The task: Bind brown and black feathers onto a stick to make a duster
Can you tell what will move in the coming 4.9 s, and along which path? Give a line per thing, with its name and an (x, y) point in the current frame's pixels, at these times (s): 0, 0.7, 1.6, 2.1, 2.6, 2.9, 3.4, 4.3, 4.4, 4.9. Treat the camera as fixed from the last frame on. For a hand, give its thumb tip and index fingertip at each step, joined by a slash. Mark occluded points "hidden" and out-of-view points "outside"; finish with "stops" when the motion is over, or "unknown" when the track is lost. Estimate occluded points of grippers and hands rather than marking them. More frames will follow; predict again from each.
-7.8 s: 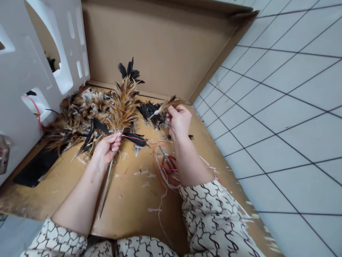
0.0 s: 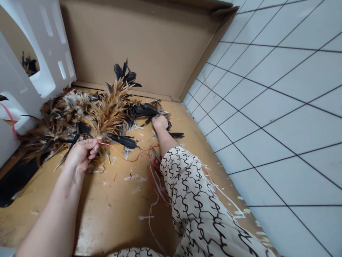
feather duster on a stick: (111, 112) (108, 112) (110, 111) (109, 108) (108, 110) (106, 111) (113, 114) (121, 118) stops
red string: (142, 153) (138, 154) (148, 153) (160, 151) (138, 155) (155, 151) (145, 153) stops
brown and white feather tuft: hidden (164, 117) (111, 136) (122, 126) (119, 130) (117, 133) (112, 140) (110, 145) (110, 145) hidden
left hand: (98, 142)/(98, 141) (96, 141)/(96, 140) (97, 141)/(96, 141) (96, 140)/(97, 140) (95, 141)/(96, 141) (96, 141)/(96, 142) (101, 142)/(101, 142) (109, 144)/(106, 147) (108, 144)/(106, 147) (111, 146)/(107, 149)

